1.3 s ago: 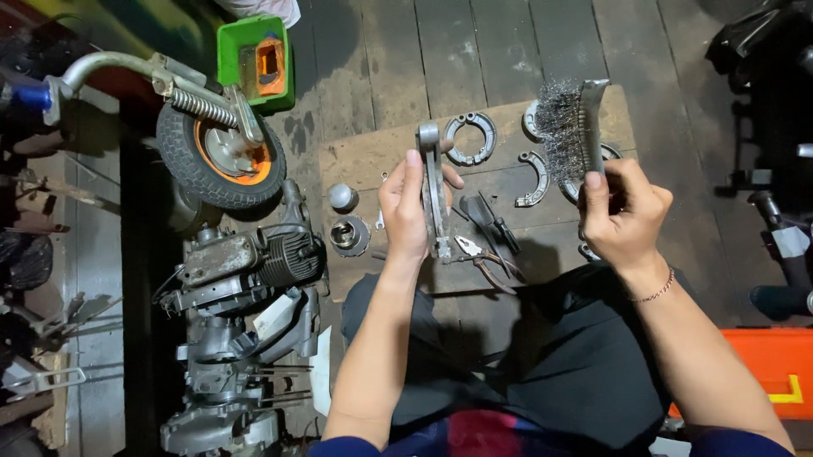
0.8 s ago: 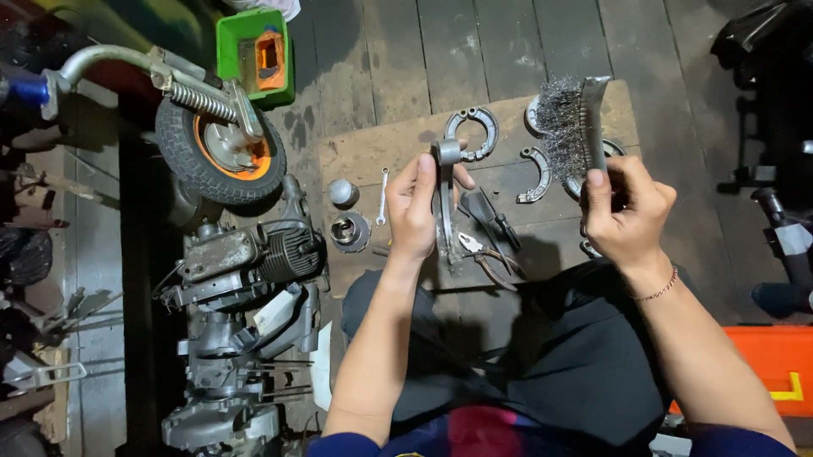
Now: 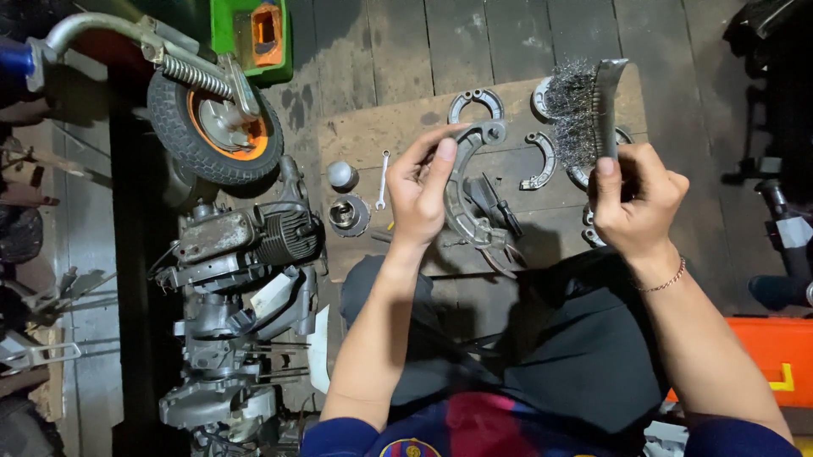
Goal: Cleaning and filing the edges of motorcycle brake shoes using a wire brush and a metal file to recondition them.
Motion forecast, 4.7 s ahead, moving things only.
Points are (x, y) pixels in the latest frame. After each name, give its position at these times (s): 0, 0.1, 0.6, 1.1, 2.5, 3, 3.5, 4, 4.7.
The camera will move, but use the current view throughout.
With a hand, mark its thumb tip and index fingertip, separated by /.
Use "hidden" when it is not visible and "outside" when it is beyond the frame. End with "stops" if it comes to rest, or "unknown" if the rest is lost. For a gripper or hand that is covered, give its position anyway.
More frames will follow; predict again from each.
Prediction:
curved grey metal brake shoe: (453, 190) (451, 188) (434, 186) (426, 194) (426, 196) (426, 189) stops
wire brush: (592, 121) (591, 121) (506, 202) (498, 225) (487, 236) (483, 231) (483, 232) (490, 229) (525, 182)
left hand: (450, 148)/(462, 129) (446, 147)/(457, 129) (434, 145)/(438, 141) (431, 152)/(433, 149) (440, 150)/(436, 146) (440, 149)/(434, 141) (440, 150)/(437, 141) (442, 151)/(439, 142) (429, 148)/(428, 139)
right hand: (606, 157)/(608, 162) (605, 158)/(608, 162) (569, 204)/(571, 202) (552, 212)/(557, 212) (553, 232)/(553, 247) (545, 231)/(554, 256) (540, 237)/(552, 255) (544, 235)/(555, 251) (561, 211)/(572, 225)

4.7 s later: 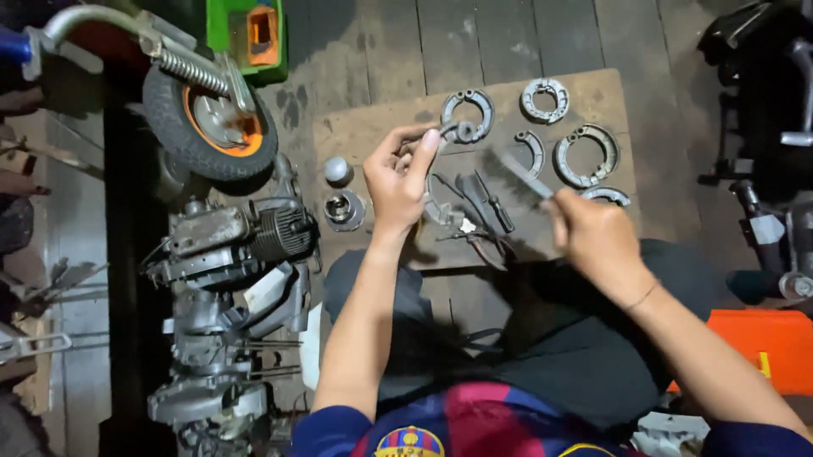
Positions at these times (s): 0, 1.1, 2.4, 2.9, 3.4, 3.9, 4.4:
curved grey metal brake shoe: (429, 175) (420, 161) (429, 174) (423, 165) stops
wire brush: (522, 176) (556, 152) (554, 152) (518, 180) (500, 187) (484, 205) (538, 166)
left hand: (431, 140)/(430, 132) (353, 124)/(441, 116) (413, 119)/(419, 137) (410, 122)/(408, 135) (415, 124)/(411, 140) (418, 126)/(414, 139) (402, 120)/(404, 133)
right hand: (557, 205)/(567, 218) (579, 188)/(580, 197) (574, 184)/(572, 201) (550, 210)/(559, 222) (541, 214)/(549, 225) (532, 220)/(543, 232) (556, 199)/(567, 215)

